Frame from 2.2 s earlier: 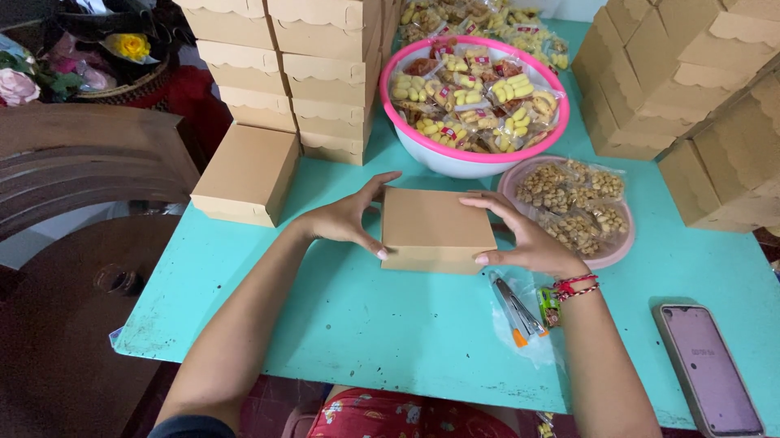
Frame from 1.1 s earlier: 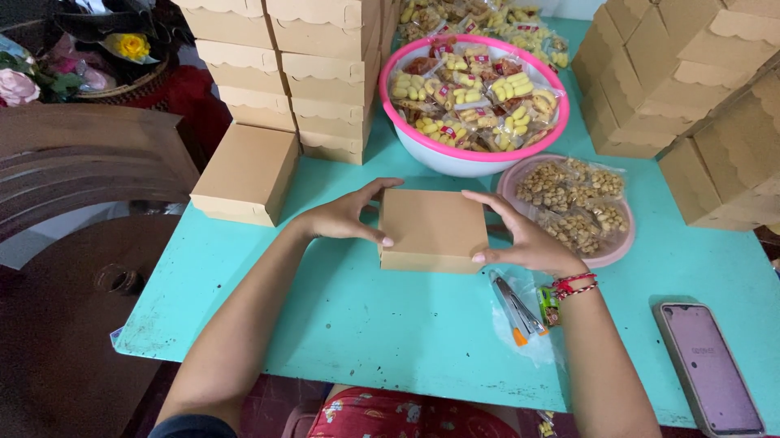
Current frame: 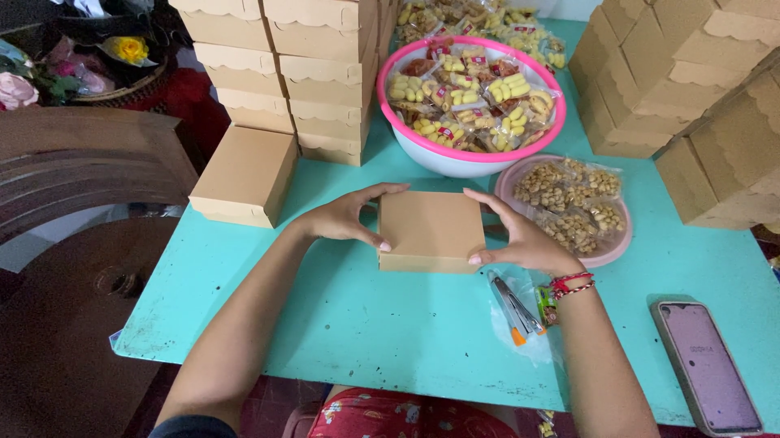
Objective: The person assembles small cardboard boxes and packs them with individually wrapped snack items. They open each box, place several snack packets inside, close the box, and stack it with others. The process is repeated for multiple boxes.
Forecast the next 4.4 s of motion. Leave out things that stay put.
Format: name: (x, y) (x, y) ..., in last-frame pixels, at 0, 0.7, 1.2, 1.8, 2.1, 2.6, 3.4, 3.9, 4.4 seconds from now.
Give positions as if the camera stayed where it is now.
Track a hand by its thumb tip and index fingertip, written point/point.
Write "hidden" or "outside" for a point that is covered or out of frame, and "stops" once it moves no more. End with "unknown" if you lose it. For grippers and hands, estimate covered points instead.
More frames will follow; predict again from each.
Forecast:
brown cardboard box: (430, 230) (430, 230) (431, 231) (429, 230) (430, 233) (325, 197) (225, 153) (223, 153) (223, 161)
left hand: (390, 256)/(408, 188) (390, 256)/(407, 187) (392, 256)/(408, 187) (386, 279)/(404, 184) (388, 274)/(404, 185) (306, 260)/(265, 158) (259, 193)/(144, 168) (272, 209)/(167, 190) (271, 218)/(157, 198)
right hand: (461, 263)/(461, 189) (461, 265)/(461, 190) (459, 265)/(459, 191) (457, 263)/(458, 189) (461, 263)/(461, 190) (464, 261)/(444, 210) (447, 272)/(432, 233) (442, 274)/(429, 233) (436, 279)/(429, 240)

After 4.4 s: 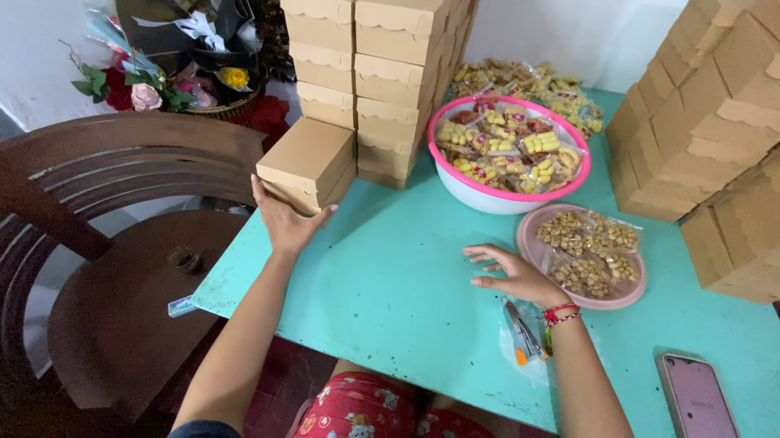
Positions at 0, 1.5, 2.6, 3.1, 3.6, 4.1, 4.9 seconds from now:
brown cardboard box: (307, 158) (302, 159) (340, 159) stops
brown cardboard box: (753, 217) (753, 217) (753, 217) outside outside (495, 251) (478, 277)
left hand: (333, 211)/(251, 179) (323, 204)/(250, 173) (421, 282)/(428, 253) (465, 275)/(471, 260) (469, 268)/(475, 245) (449, 256)/(450, 207) (425, 269)/(460, 203)
right hand: (466, 282)/(463, 251) (463, 289)/(452, 257) (636, 223)/(636, 205) unknown

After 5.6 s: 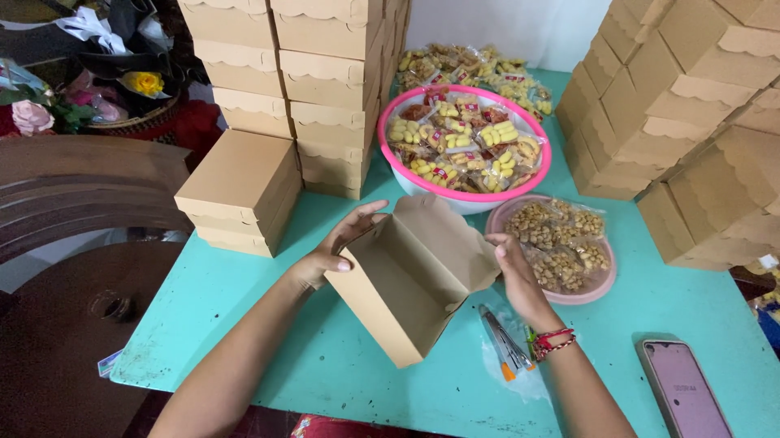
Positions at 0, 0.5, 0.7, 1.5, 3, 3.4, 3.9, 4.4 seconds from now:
brown cardboard box: (408, 282) (433, 295) (438, 291) (438, 295) (438, 278) (442, 283) stops
left hand: (345, 274)/(383, 200) (387, 335)/(396, 221) (389, 337)/(394, 222) (391, 361)/(397, 225) (402, 343)/(387, 219) (396, 343)/(390, 224) (399, 344)/(396, 226) (400, 340)/(391, 221)
right hand: (501, 246)/(481, 235) (501, 240)/(500, 230) (503, 242)/(502, 223) (491, 253)/(478, 225) (538, 207)/(540, 198) (534, 178)/(536, 169) (544, 180)/(549, 175) (584, 180)/(585, 167)

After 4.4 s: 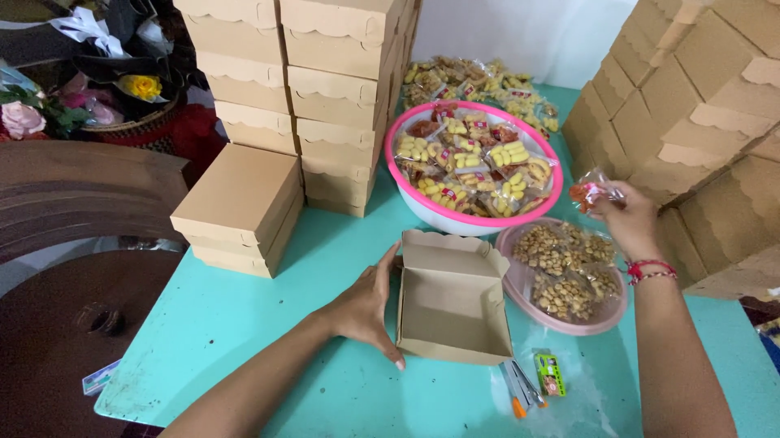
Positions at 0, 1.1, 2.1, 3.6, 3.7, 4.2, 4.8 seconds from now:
red snack packet: (592, 193) (462, 278) (432, 302) (436, 314) (435, 315) (428, 310) (423, 309)
left hand: (405, 367)/(396, 239) (413, 329)/(398, 233) (425, 313)/(425, 306) (422, 354)/(433, 263) (420, 363)/(434, 264) (414, 369)/(421, 247) (414, 371)/(428, 258)
right hand: (592, 198)/(594, 185) (464, 305)/(467, 247) (437, 318)/(432, 277) (447, 307)/(434, 293) (444, 313)/(436, 296) (432, 335)/(422, 327) (416, 345)/(411, 324)

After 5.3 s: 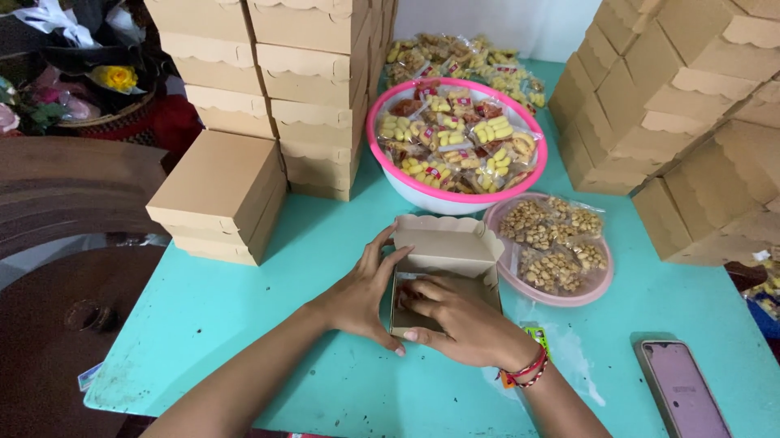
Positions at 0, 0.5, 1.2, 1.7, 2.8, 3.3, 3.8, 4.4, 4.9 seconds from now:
yellow-orange snack packet: hidden (516, 179) (522, 185) (527, 189) (438, 260) (440, 271) (444, 272) (436, 257) (439, 266)
left hand: (404, 357)/(414, 245) (405, 354)/(417, 246) (408, 365)/(418, 254) (405, 367)/(412, 245) (431, 254)/(434, 254) (441, 292)/(426, 276) (446, 292)/(436, 278) (432, 277)/(422, 259) (430, 274)/(429, 263)
right hand: (402, 334)/(400, 309) (449, 292)/(439, 272) (533, 185)/(520, 177) (532, 210)/(530, 200) (437, 318)/(458, 279) (446, 295)/(460, 249) (460, 272)/(460, 263) (451, 281)/(475, 226) (437, 290)/(451, 243)

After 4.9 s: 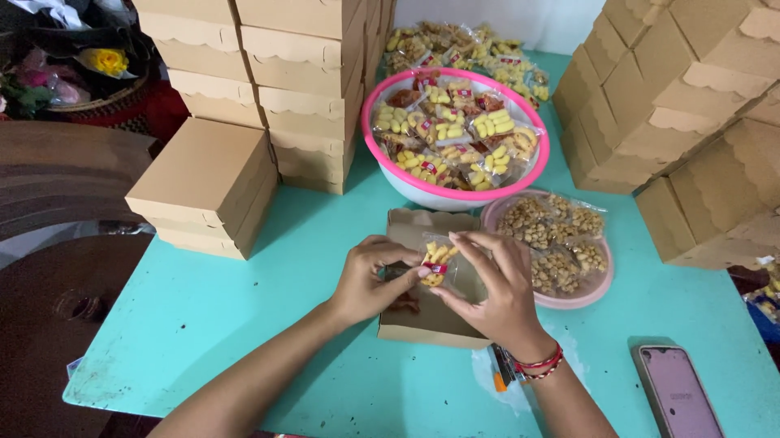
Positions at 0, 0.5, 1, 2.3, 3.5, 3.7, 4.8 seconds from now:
yellow-orange snack packet: (436, 263) (433, 265) (434, 261) (434, 264) (428, 287) (422, 289) (423, 295)
left hand: (427, 270)/(426, 259) (420, 255)/(424, 256) (397, 234)/(400, 242) (382, 223)/(383, 207) (396, 234)/(389, 213) stops
right hand: (434, 287)/(450, 239) (438, 283)/(446, 244) (442, 280)/(449, 242) (441, 287)/(445, 244) (445, 308)/(437, 277) (438, 311)/(429, 278) (438, 316)/(425, 285)

